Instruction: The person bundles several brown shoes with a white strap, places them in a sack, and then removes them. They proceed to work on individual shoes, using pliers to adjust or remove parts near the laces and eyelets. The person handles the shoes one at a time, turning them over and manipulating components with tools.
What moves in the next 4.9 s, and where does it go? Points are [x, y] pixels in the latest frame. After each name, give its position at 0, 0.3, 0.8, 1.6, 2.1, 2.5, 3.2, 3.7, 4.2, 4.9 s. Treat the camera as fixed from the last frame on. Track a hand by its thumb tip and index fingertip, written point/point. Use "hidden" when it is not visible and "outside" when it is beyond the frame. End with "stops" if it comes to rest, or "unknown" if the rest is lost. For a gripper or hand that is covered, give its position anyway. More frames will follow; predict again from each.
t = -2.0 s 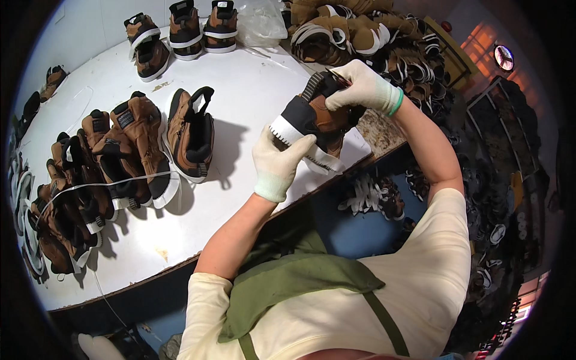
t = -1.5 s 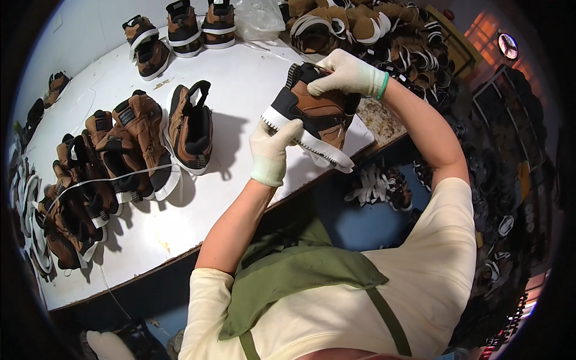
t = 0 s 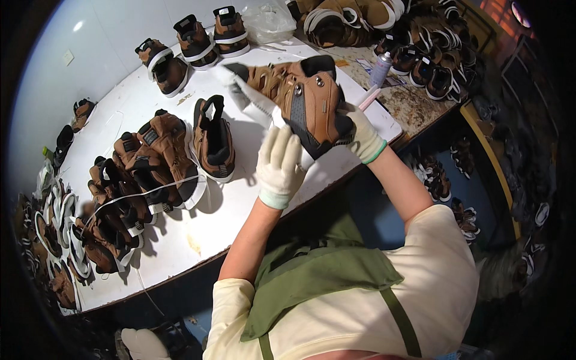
brown high-top shoe with white edging: [292, 101] [299, 102] [293, 117] [299, 128] [301, 128] [301, 129] [306, 135] [298, 139] [296, 140] [300, 147]
small pink-handled snips: hidden [351, 106] [351, 112] [355, 124] [361, 125] [362, 129] [359, 128] [343, 150] stops
left hand: [306, 153]/[294, 133] [281, 133]/[263, 116] [261, 113]/[278, 105] [258, 119]/[280, 107] [266, 117]/[283, 107] [267, 119]/[285, 108] [278, 121]/[289, 115] [295, 146]/[291, 140] [286, 150]/[282, 147] [295, 154]/[291, 149]
right hand: [331, 109]/[320, 101] [335, 112]/[329, 103] [336, 123]/[331, 110] [333, 132]/[330, 122] [342, 132]/[338, 121] [343, 135]/[340, 126] [338, 133]/[338, 129] [322, 154]/[328, 147] [324, 156]/[330, 149] [326, 157]/[332, 142]

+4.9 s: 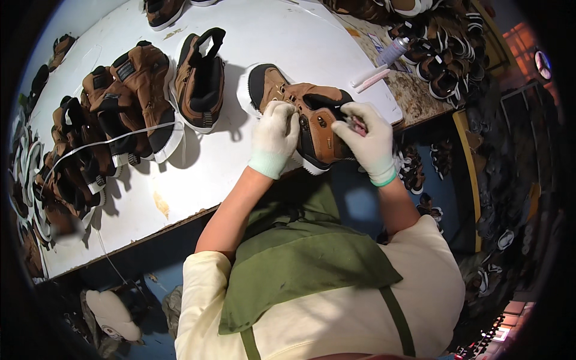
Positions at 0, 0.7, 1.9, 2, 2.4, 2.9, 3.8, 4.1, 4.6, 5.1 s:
brown high-top shoe with white edging: [304, 108] [295, 121] [301, 107] [302, 106] [303, 107] [305, 107] [307, 111] [306, 105] [311, 112] [306, 113]
small pink-handled snips: [355, 123] [272, 111] hidden hidden hidden hidden hidden [344, 130] [369, 105] [372, 109]
left hand: [295, 114]/[292, 108] [290, 130]/[289, 126] [309, 126]/[309, 125] [310, 125]/[311, 124] [312, 123]/[310, 122] [312, 123]/[310, 121] [300, 159]/[292, 140] [293, 130]/[293, 138] [287, 106]/[302, 99] [284, 106]/[304, 96]
right hand: [333, 126]/[344, 112] [283, 115]/[281, 109] [326, 120]/[326, 112] [327, 119]/[326, 110] [324, 115]/[326, 110] [323, 114]/[324, 111] [353, 125]/[364, 122] [333, 134]/[346, 122] [352, 114]/[350, 109] [357, 111]/[358, 116]

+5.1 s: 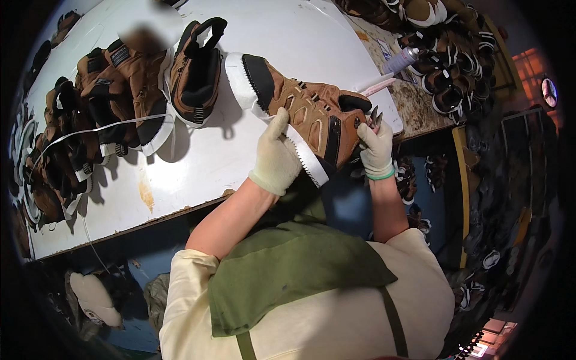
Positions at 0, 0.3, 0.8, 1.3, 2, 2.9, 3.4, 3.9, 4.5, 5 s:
brown high-top shoe with white edging: [304, 117] [302, 116] [307, 115] [304, 98] [279, 101] [306, 78] [307, 72] [295, 68] [292, 51] [292, 51]
brown high-top shoe with white edging: [196, 74] [196, 74] [196, 74] [196, 74] [196, 74] [196, 74] [196, 74] [196, 66] [221, 81] [250, 83]
small pink-handled snips: [374, 121] [373, 122] [375, 132] [321, 167] [345, 104] [376, 64] [332, 54] [305, 65] [266, 83] [332, 96]
left hand: [282, 108]/[304, 98] [286, 112]/[307, 105] [285, 111]/[306, 103] [265, 79]/[287, 76] [277, 106]/[280, 79] [286, 92]/[276, 80] [298, 124]/[291, 105] [210, 112]/[196, 93] [254, 125]/[243, 109] [204, 112]/[213, 101]
right hand: [358, 120]/[359, 125] [358, 123]/[356, 127] [358, 131]/[354, 129] [327, 164]/[326, 159] [327, 105]/[328, 112] [361, 61]/[355, 64] [330, 59]/[330, 46] [311, 37]/[306, 35] [247, 86]/[254, 82] [309, 92]/[305, 81]

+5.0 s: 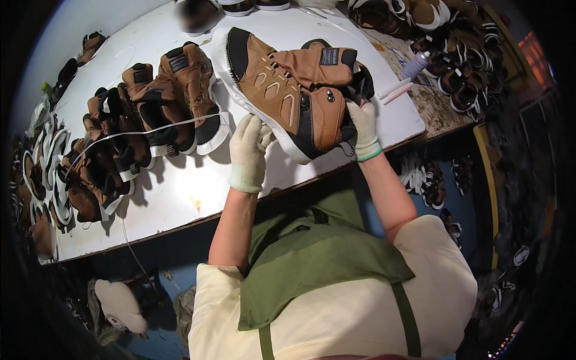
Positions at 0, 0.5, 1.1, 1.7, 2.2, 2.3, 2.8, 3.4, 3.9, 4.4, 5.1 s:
brown high-top shoe with white edging: [288, 94] [288, 90] [284, 95] [290, 93] [297, 94] [302, 93] [303, 100] [307, 99] [310, 98] [309, 97] [304, 101]
small pink-handled snips: [360, 101] [356, 103] [353, 104] [348, 106] [359, 102] [363, 110] [360, 130] [368, 125] [369, 130] [369, 135] [366, 134]
left hand: [253, 117]/[259, 109] [270, 107]/[277, 94] [264, 110]/[282, 94] [267, 107]/[277, 89] [270, 106]/[283, 92] [277, 108]/[279, 99] [261, 106]/[248, 94] [257, 107]/[254, 97] [265, 108]/[267, 97] [269, 112]/[274, 99] [277, 106]/[279, 98]
right hand: [341, 99]/[336, 90] [335, 103]/[330, 91] [329, 91]/[324, 86] [328, 110]/[331, 103] [335, 113]/[332, 98] [336, 116]/[334, 98] [336, 133]/[334, 110] [341, 127]/[343, 118] [345, 134]/[347, 123] [348, 137]/[345, 120] [348, 136]/[346, 126]

